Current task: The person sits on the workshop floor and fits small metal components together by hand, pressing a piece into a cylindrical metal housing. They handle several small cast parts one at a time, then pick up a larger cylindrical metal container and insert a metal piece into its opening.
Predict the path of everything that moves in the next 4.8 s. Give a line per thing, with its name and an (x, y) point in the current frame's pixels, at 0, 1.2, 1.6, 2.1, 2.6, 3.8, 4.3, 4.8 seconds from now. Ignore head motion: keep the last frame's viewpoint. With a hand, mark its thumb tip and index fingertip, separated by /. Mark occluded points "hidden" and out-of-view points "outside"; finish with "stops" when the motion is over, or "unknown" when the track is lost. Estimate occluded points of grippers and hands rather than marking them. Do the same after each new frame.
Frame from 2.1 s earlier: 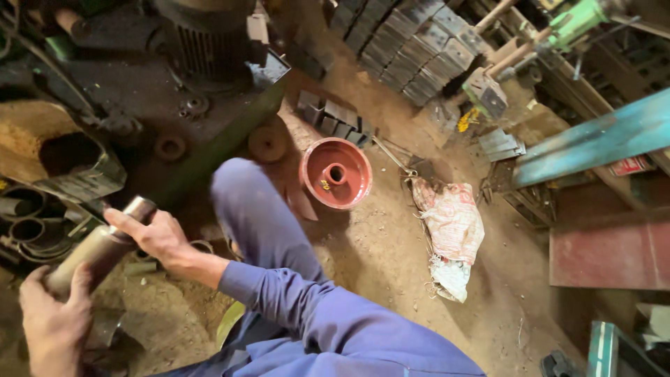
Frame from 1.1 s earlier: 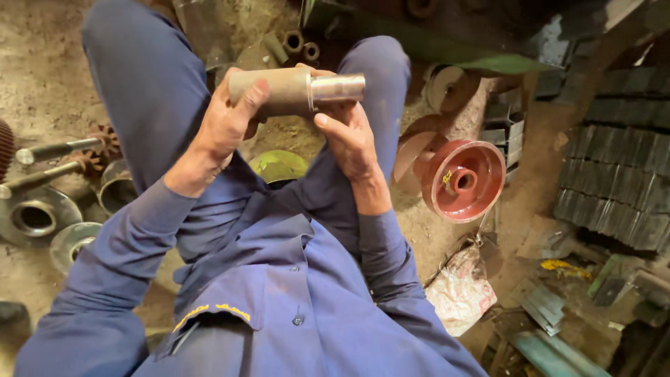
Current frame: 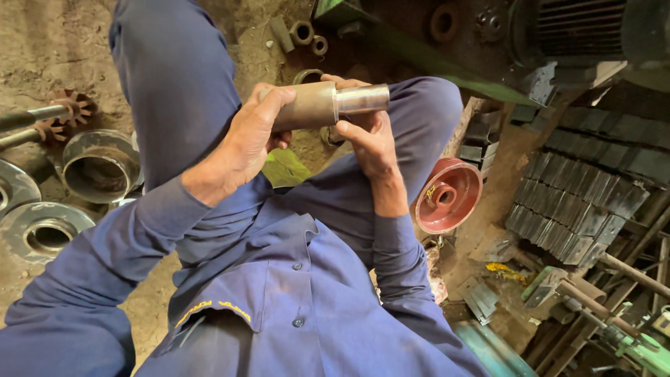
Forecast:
stepped steel shaft with polished end: (319, 105) (318, 110) (314, 115) (286, 139) (289, 130) (247, 82) (252, 58) (257, 33)
left hand: (286, 91)/(288, 100) (279, 93)/(281, 93) (277, 98)/(281, 101) (250, 115)/(255, 119) (253, 107)/(260, 112) (247, 57)/(255, 64) unknown
right hand: (338, 128)/(340, 84) (337, 125)/(334, 91) (332, 136)/(330, 106) (317, 180)/(300, 138) (319, 163)/(306, 126) (276, 110)/(265, 91) (267, 73)/(274, 60) (260, 77)/(266, 60)

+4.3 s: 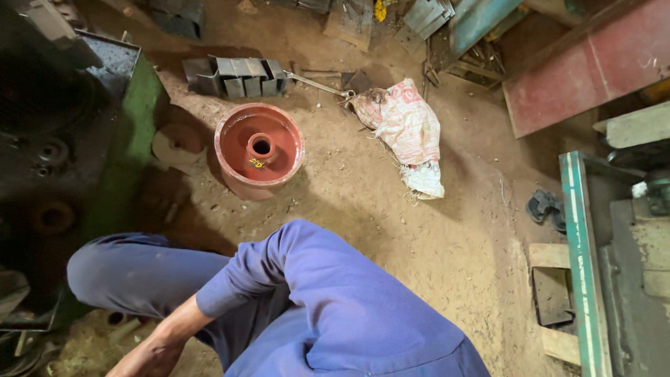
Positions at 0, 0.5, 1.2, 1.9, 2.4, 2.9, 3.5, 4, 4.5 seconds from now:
stepped steel shaft with polished end: outside outside outside (127, 339) (127, 341) (129, 375) outside outside outside
right hand: outside/(126, 369) outside outside (107, 334)/(93, 346) (100, 335)/(93, 345) (113, 366)/(111, 365) outside outside outside

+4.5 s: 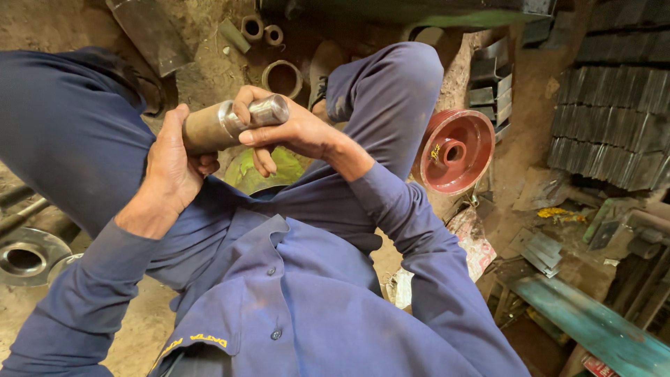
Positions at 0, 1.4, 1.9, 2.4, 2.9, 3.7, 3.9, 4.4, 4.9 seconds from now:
stepped steel shaft with polished end: (228, 123) (224, 126) (235, 122) (239, 122) (227, 124) (174, 107) (178, 104) (209, 113) (291, 81)
left hand: (180, 106)/(200, 123) (177, 107)/(193, 118) (180, 106)/(196, 122) (180, 108)/(195, 121) (175, 108)/(190, 120) (158, 81)/(179, 88) (164, 72)/(185, 80) (171, 96)/(196, 98) (180, 90)/(197, 82)
right hand: (245, 136)/(247, 119) (240, 146)/(243, 126) (241, 143)/(237, 120) (242, 140)/(239, 118) (237, 143)/(227, 115) (202, 134)/(184, 76) (204, 132)/(187, 79) (239, 141)/(227, 108) (263, 99)/(273, 80)

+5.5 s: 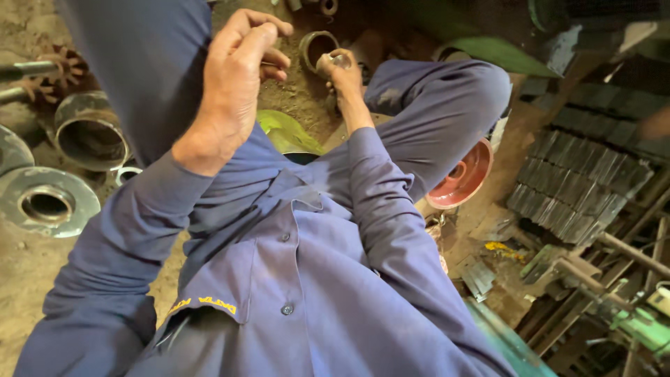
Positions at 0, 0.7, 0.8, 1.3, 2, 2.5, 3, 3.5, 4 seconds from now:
stepped steel shaft with polished end: (336, 63) (317, 47) (315, 40) (326, 49) stops
small grey metal tube: (294, 4) (294, 4) (294, 4) (294, 4) (294, 4) (294, 4) (310, 3) (328, 1) outside
left hand: (267, 29)/(279, 30) (287, 29)/(296, 32) (289, 30)/(298, 33) unknown
right hand: (317, 48)/(327, 47) (310, 34)/(321, 24) (298, 21)/(309, 17) (259, 64)/(255, 50) (259, 24)/(266, 14) outside outside outside outside

